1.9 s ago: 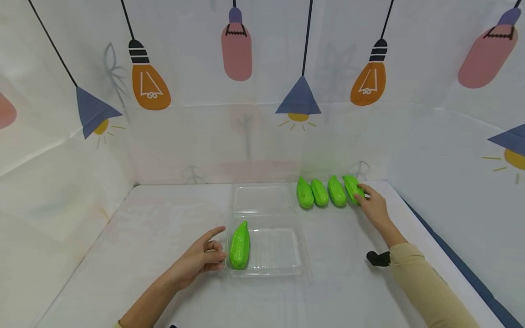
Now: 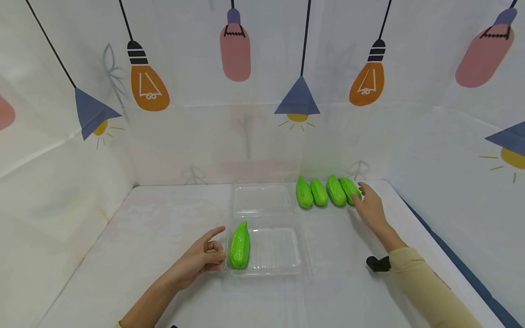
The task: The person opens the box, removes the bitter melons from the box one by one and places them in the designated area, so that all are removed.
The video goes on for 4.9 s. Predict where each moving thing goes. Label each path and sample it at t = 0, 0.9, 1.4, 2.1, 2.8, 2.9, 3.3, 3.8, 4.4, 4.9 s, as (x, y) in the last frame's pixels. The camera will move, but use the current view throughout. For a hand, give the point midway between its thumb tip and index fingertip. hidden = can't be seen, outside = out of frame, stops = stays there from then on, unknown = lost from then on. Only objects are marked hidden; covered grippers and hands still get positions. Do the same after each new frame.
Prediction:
right hand: (360, 189) (324, 188) (309, 195) (282, 205) (260, 220) (257, 223) (246, 231) (237, 242) (231, 248) (233, 247)

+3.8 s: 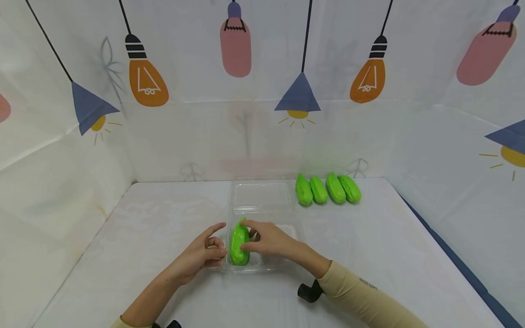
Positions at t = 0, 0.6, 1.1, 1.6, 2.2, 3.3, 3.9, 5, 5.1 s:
green bitter melon: (240, 243) (240, 242) (240, 242) (242, 240) (246, 235) (250, 226) (259, 215) (286, 199) (289, 198)
right hand: (238, 239) (231, 245) (233, 244) (238, 242) (245, 235) (251, 228) (263, 219) (289, 202) (292, 200)

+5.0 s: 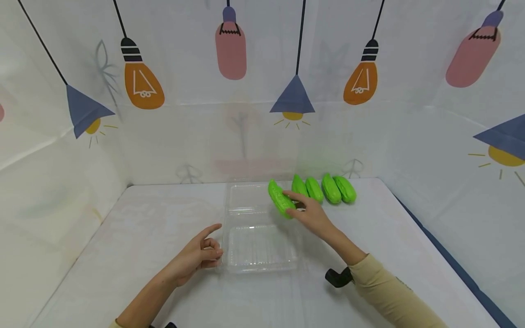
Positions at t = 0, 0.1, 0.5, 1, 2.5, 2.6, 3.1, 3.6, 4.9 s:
green bitter melon: (281, 200) (284, 199) (294, 192) (310, 186) (350, 175) (353, 176) (361, 183) (362, 186) (358, 188)
right hand: (284, 202) (288, 201) (299, 195) (315, 187) (358, 177) (359, 177) (367, 183) (369, 187) (371, 191)

